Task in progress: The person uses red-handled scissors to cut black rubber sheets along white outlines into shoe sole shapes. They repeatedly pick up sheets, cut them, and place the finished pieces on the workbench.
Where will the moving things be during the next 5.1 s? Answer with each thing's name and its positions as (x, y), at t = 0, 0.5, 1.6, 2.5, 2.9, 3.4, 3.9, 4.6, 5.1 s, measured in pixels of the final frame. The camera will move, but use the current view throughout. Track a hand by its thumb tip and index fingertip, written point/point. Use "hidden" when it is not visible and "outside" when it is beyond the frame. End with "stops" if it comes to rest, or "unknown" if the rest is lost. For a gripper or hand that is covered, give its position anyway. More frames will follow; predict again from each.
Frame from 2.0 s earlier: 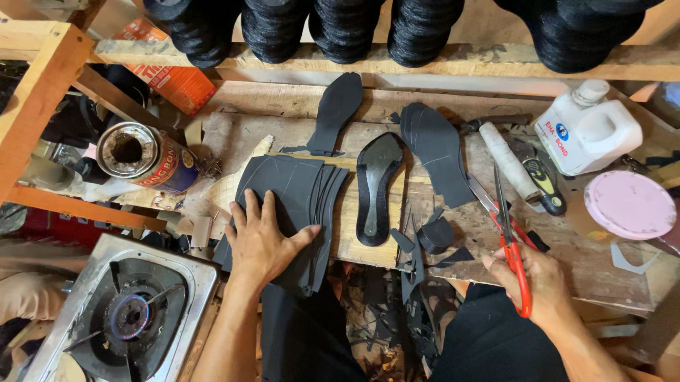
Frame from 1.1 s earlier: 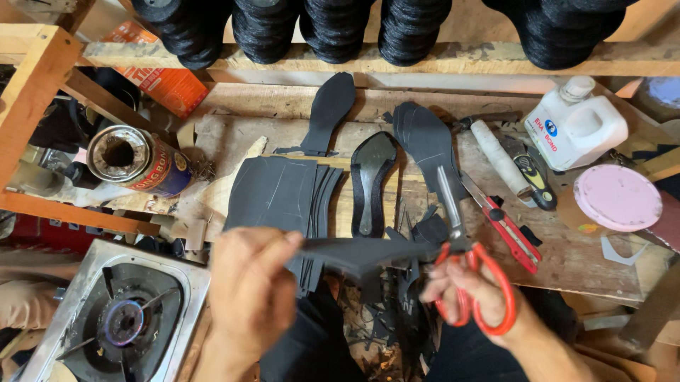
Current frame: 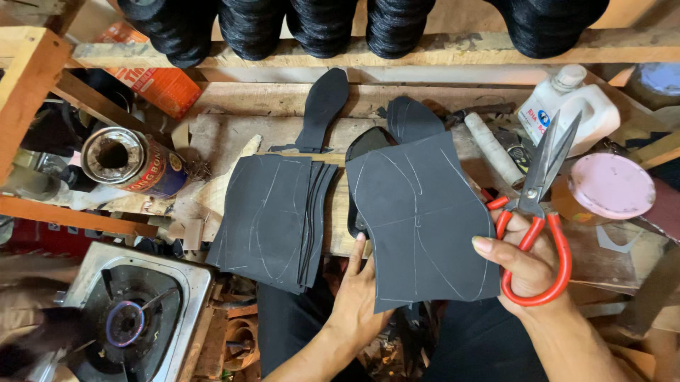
red-handled scissors: (530, 204) (543, 180) (476, 236) (419, 288) (420, 289) (424, 294) (422, 293) (420, 283) (418, 255)
black rubber sheet with sole outline: (420, 221) (432, 196) (339, 166) (355, 183) (358, 185) (360, 187) (363, 191) (363, 190) (369, 178)
left hand: (398, 288)/(409, 257) (383, 233)/(387, 219) (355, 226)/(341, 180) (372, 236)/(360, 198) (374, 239)/(362, 203) (375, 240)/(363, 206) (369, 234)/(350, 200) (374, 232)/(356, 197) (376, 212)/(361, 178)
right hand: (484, 244)/(473, 223) (499, 216)/(488, 196) (453, 253)/(450, 249) (412, 316)/(414, 300) (413, 318)/(416, 305) (417, 319)/(431, 322) (413, 317)/(420, 314) (414, 306)/(425, 310) (404, 275)/(406, 274)

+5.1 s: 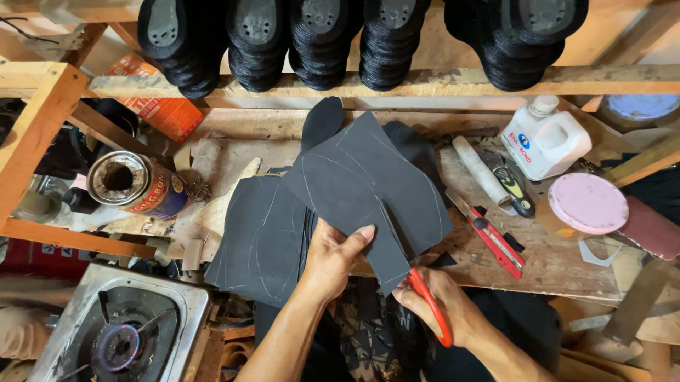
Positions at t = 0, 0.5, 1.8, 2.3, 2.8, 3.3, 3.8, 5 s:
red-handled scissors: (412, 272) (414, 279) (410, 277) (406, 277) (408, 280) (410, 270) (395, 253) (392, 274)
black rubber sheet with sole outline: (363, 197) (364, 203) (364, 220) (364, 227) (368, 238) (368, 242) (353, 243) (345, 245)
left hand: (371, 229)/(356, 198) (370, 234)/(359, 204) (353, 231)/(341, 207) (352, 234)/(339, 208) (356, 243)/(345, 209) (362, 245)/(354, 212) (348, 241)/(342, 215) (334, 233)/(334, 217)
right hand: (399, 292)/(402, 291) (402, 300)/(412, 306) (402, 299)/(409, 306) (394, 300)/(405, 313) (407, 307)/(420, 323) (411, 299)/(423, 307) (391, 277)/(396, 281) (384, 298)/(388, 293)

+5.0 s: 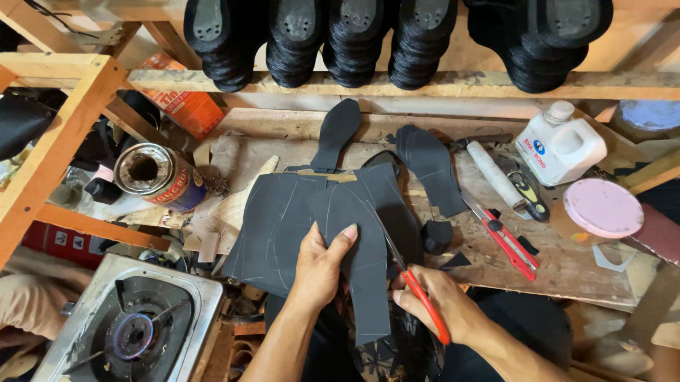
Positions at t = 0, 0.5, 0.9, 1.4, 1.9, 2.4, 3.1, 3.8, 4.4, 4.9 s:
red-handled scissors: (406, 273) (413, 276) (417, 282) (411, 279) (414, 286) (412, 284) (413, 282) (415, 270) (423, 277) (441, 287)
black rubber sheet with sole outline: (361, 242) (364, 247) (362, 249) (364, 266) (367, 274) (372, 285) (372, 290) (372, 294) (359, 299) (348, 312)
left hand: (351, 229)/(350, 215) (359, 233)/(358, 220) (358, 235)/(357, 220) (361, 246)/(363, 231) (361, 238)/(358, 218) (368, 253)/(367, 235) (371, 260)/(371, 242) (376, 265)/(379, 243) (375, 272)/(381, 250) (372, 291)/(385, 270)
right hand: (398, 296)/(401, 292) (404, 301)/(413, 303) (409, 306)/(422, 314) (403, 302)/(412, 307) (405, 308)/(416, 311) (406, 306)/(405, 306) (407, 306)/(402, 302) (414, 297)/(400, 283) (420, 304)/(422, 301) (446, 319)/(453, 308)

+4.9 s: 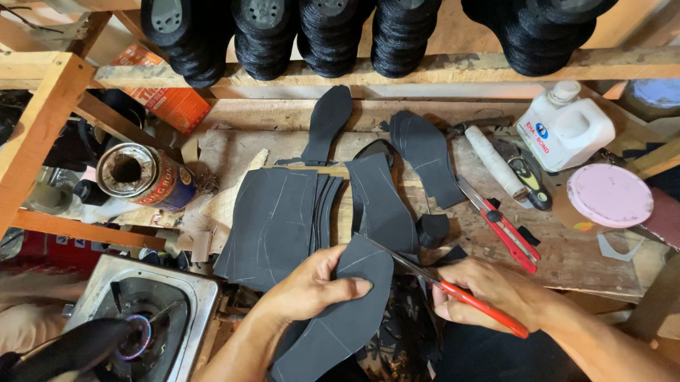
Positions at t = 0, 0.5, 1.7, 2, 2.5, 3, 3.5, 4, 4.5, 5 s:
red-handled scissors: (438, 282) (432, 259) (428, 285) (431, 287) (426, 287) (430, 292) (430, 290) (417, 277) (431, 286) (439, 294)
black rubber sheet with sole outline: (342, 311) (338, 236) (316, 229) (316, 225) (316, 223) (317, 221) (322, 218) (336, 227) (342, 227) (348, 232)
left hand: (366, 290)/(379, 266) (383, 268)/(388, 230) (365, 245)/(363, 227) (367, 246)/(364, 228) (368, 251)/(368, 234) (366, 256)/(368, 241) (358, 241)/(355, 227) (375, 253)/(368, 234) (378, 260)/(375, 238) (374, 264)/(372, 240)
right hand: (443, 315)/(450, 303) (421, 285)/(427, 289) (421, 310)/(429, 314) (426, 314)/(438, 316) (420, 314)/(425, 311) (423, 318)/(441, 322) (425, 313)/(453, 320) (412, 305)/(420, 307) (424, 312)/(444, 317) (435, 322)/(454, 321)

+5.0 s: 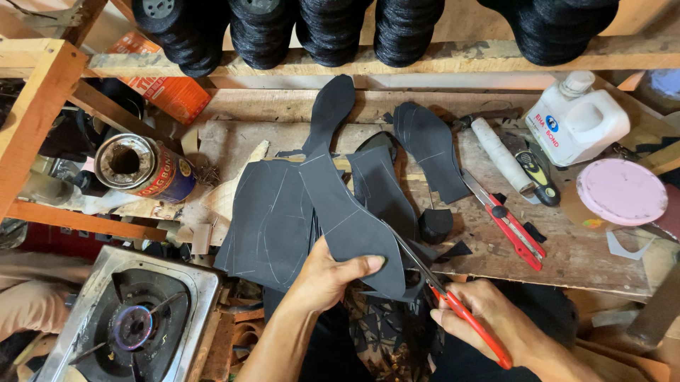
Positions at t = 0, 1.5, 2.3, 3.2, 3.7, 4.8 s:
red-handled scissors: (441, 291) (436, 290) (439, 294) (450, 303) hidden (418, 258)
black rubber sheet with sole outline: (350, 227) (378, 255) (389, 272) (393, 259) (401, 261) (399, 277)
left hand: (375, 260)/(374, 235) (377, 255)/(372, 214) (381, 254)/(373, 215) (372, 231)/(363, 196) (376, 231)/(368, 195) (374, 226)/(374, 198)
right hand: (437, 318)/(456, 318) (424, 315)/(429, 309) (427, 321)/(426, 309) (424, 307)/(419, 297) (409, 280)/(402, 273) (407, 282)/(407, 278)

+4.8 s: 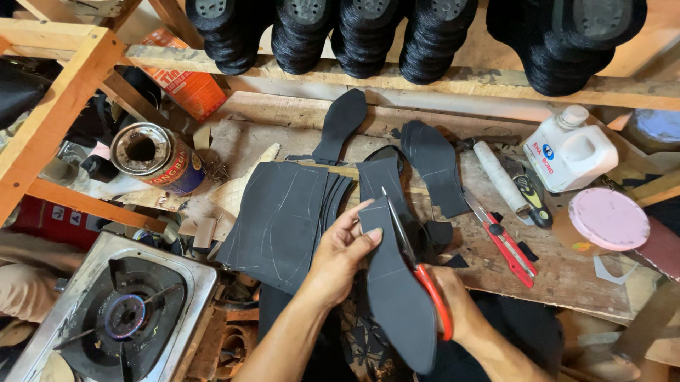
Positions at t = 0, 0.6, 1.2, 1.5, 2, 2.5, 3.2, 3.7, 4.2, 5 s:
red-handled scissors: (416, 267) (420, 289) (420, 290) (423, 292) (425, 300) (433, 255) (533, 185) (493, 209) (486, 211) (474, 208)
black rubber sheet with sole outline: (396, 284) (341, 289) (345, 291) (344, 291) (340, 293) (350, 307) (447, 164) (436, 167) stops
black rubber half sheet with sole outline: (386, 189) (386, 189) (386, 189) (386, 189) (386, 189) (386, 189) (386, 189) (399, 209) (405, 208) (383, 271)
left hand: (378, 233)/(378, 206) (368, 253)/(374, 251) (371, 256)/(375, 259) (371, 256)/(375, 258) (369, 260)/(374, 263) (381, 277)/(381, 280) (390, 255)/(382, 230) (408, 290)/(410, 278) (385, 276)/(371, 255) (298, 226)/(300, 209)
right hand: (404, 289)/(404, 287) (414, 318)/(418, 308) (416, 318)/(426, 316) (418, 317)/(430, 316) (419, 321)/(443, 323) (419, 279)/(421, 288) (495, 194)/(491, 196) (467, 221)/(469, 226) (464, 222)/(465, 225) (465, 230)/(449, 232)

